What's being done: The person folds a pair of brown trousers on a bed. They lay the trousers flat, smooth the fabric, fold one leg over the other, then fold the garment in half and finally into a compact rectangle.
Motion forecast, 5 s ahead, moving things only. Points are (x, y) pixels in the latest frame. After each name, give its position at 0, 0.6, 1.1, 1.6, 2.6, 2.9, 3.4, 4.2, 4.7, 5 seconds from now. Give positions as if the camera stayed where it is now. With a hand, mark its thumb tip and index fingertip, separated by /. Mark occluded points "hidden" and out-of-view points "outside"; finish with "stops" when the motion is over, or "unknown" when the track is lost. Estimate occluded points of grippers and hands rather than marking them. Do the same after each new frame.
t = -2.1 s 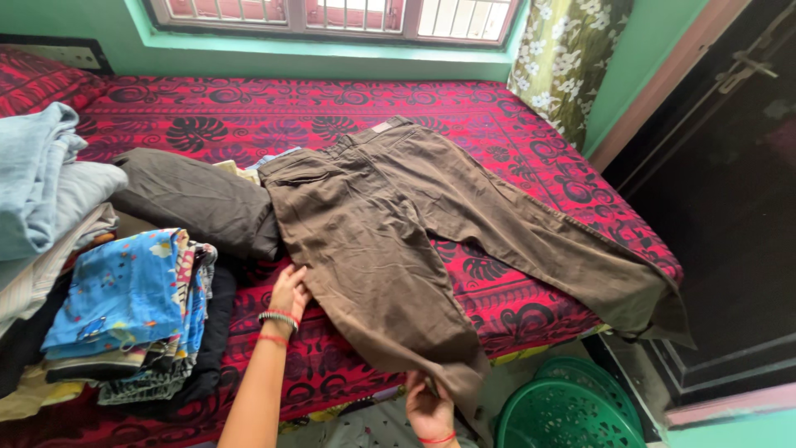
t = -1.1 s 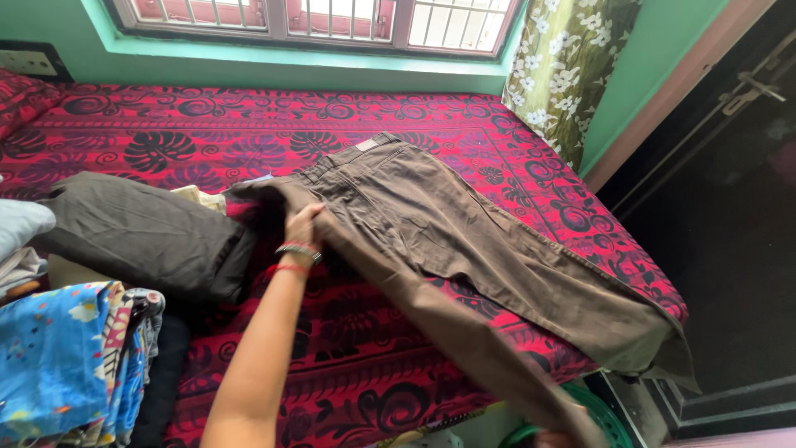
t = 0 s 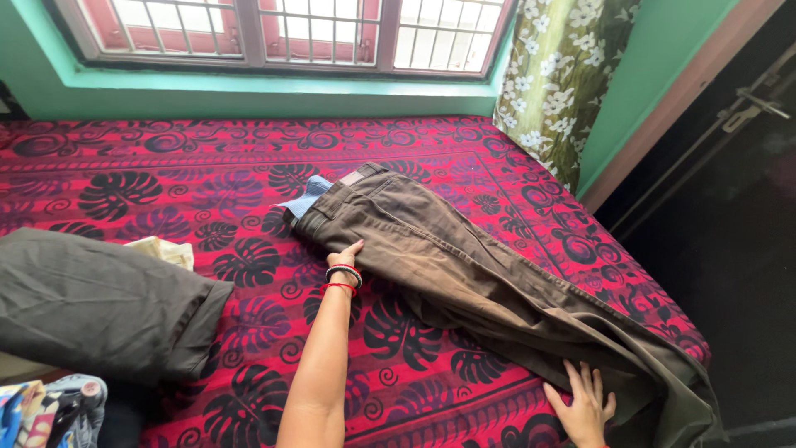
brown trousers: (479, 284) (440, 317) (428, 381) (428, 372) (436, 376) (430, 371) (451, 374) (444, 341) (448, 323) (501, 204)
left hand: (363, 237)/(352, 243) (285, 312)/(275, 314) (225, 432)/(180, 431) (296, 344)/(321, 320) (284, 298)/(275, 284) (276, 295)/(265, 280) (303, 264)/(297, 252) (323, 262)/(321, 256) (308, 248)/(307, 207) (282, 136)/(292, 127)
right hand: (543, 383)/(567, 353) (581, 408)/(597, 386) outside (609, 410)/(640, 410) (551, 441)/(562, 426) outside (686, 429)/(686, 434) (582, 314)/(588, 316) (638, 353)/(645, 340) (707, 233)/(709, 219)

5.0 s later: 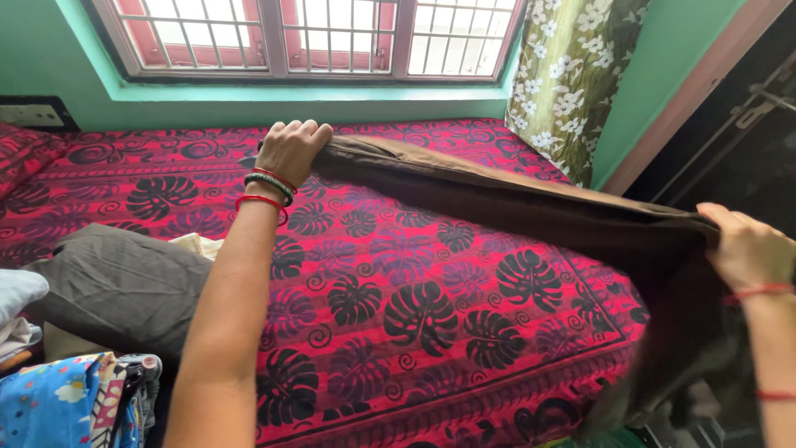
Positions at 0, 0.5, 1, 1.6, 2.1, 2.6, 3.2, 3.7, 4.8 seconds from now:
brown trousers: (510, 205) (476, 291) (473, 290) (472, 287) (462, 279) (449, 279) (440, 273) (439, 275) (455, 277)
left hand: (314, 147)/(323, 138) (296, 286)/(310, 280) (379, 286)/(380, 281) (339, 290)/(305, 269) (340, 289)/(305, 267) (340, 289)/(305, 266) (342, 288)/(306, 264) (315, 288)/(299, 272) (295, 248)/(301, 243)
right hand: (705, 231)/(706, 219) (586, 369)/(556, 341) (511, 355)/(512, 330) (432, 291)/(448, 273) (412, 230)/(428, 212) (429, 202)/(435, 207) (350, 262)/(343, 243) (331, 261)/(333, 235) (477, 286)/(490, 272)

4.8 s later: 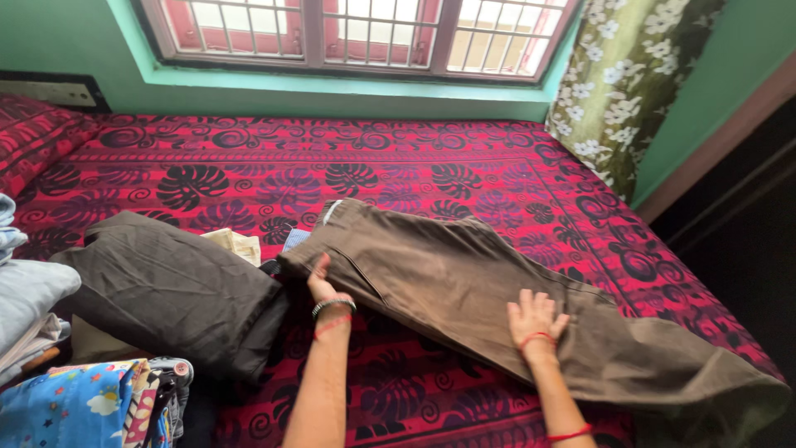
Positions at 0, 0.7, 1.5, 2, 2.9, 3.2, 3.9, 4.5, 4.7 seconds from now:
brown trousers: (491, 296) (414, 325) (424, 324) (410, 327) (412, 324) (407, 325) (412, 316) (409, 321) (409, 321)
left hand: (323, 254)/(329, 249) (249, 258)/(179, 267) outside/(500, 399) outside/(503, 391) (483, 424)/(480, 402) (454, 400)/(435, 385) (337, 289)/(337, 299) (324, 329)/(315, 305) (326, 323)/(319, 306)
right hand: (512, 306)/(526, 292) (374, 400)/(385, 364) (686, 393)/(658, 388) (509, 295)/(511, 293) (522, 377)/(526, 363) (514, 381)/(524, 382) (541, 383)/(544, 378) stops

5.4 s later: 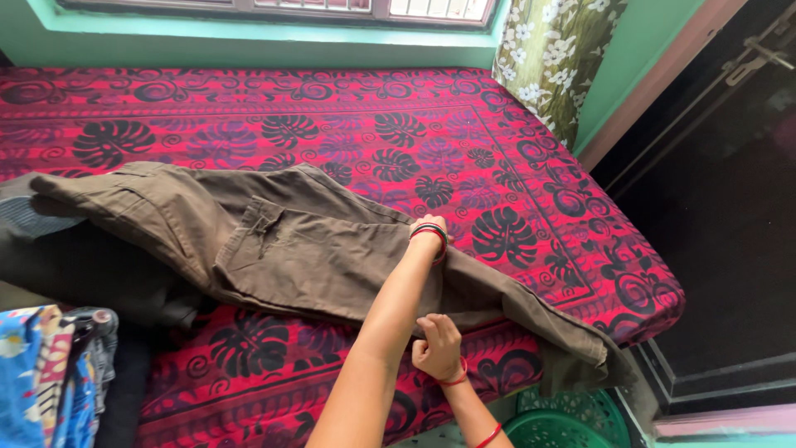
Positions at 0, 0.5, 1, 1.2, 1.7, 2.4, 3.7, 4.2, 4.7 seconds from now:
left hand: (452, 237)/(439, 228) (438, 233)/(429, 221) (294, 261)/(274, 228) (350, 285)/(325, 255) (427, 348)/(412, 310) stops
right hand: (428, 336)/(423, 322) (421, 326)/(429, 321) (435, 314)/(437, 312) (436, 312)/(437, 312) (481, 323)/(490, 320) (570, 324)/(553, 297) (566, 302)/(599, 287) (619, 386)/(608, 370) (655, 345)/(658, 332)

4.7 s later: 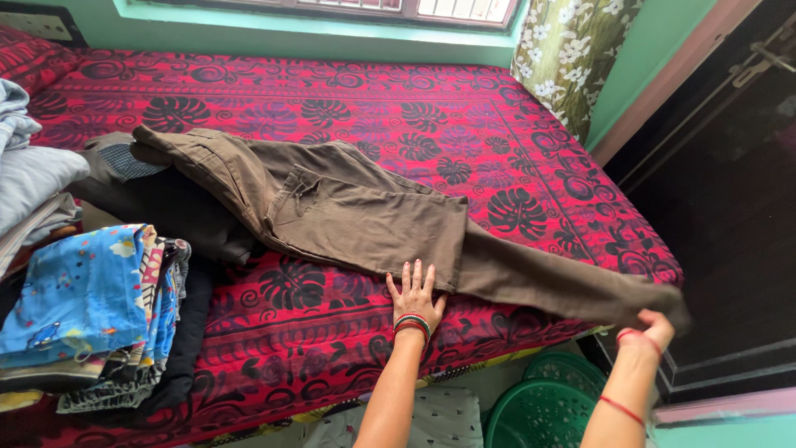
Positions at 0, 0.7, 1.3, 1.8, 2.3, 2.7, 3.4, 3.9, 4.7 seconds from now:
right hand: (647, 303)/(651, 294) (632, 283)/(650, 278) (604, 246)/(632, 229) (541, 308)/(540, 293) (550, 296)/(547, 291) (543, 235)/(538, 230) (468, 269)/(469, 245) (597, 258)/(615, 243) (631, 310)/(617, 307)

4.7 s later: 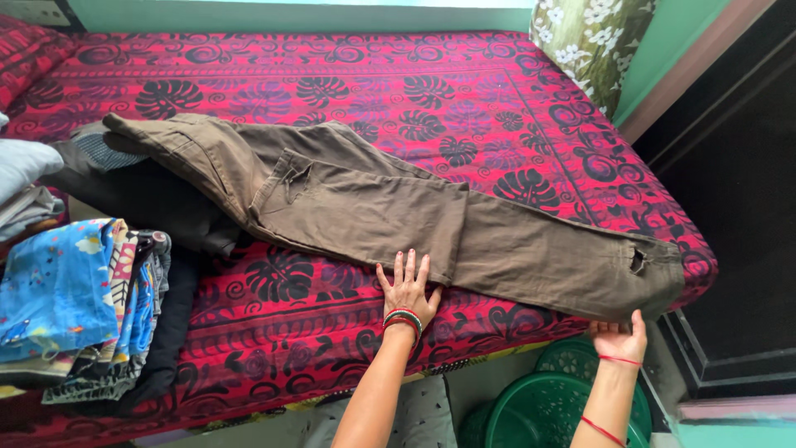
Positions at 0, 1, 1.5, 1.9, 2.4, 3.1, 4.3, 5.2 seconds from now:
brown trousers: (373, 207) (329, 196) (333, 192) (318, 191) (322, 193) (321, 190) (318, 189) (442, 237)
left hand: (438, 291)/(424, 254) (283, 219)/(318, 218) (317, 223)/(303, 224) (287, 175)/(276, 168) (295, 204)/(278, 200) (289, 195)/(272, 195) (281, 192)/(267, 178) (330, 215)/(312, 199)
right hand: (640, 304)/(626, 300) (338, 260)/(329, 221) (340, 270)/(328, 245) (345, 261)/(335, 235) (437, 242)/(439, 229) (473, 267)/(471, 258) (441, 240)/(453, 237) (599, 287)/(626, 270)

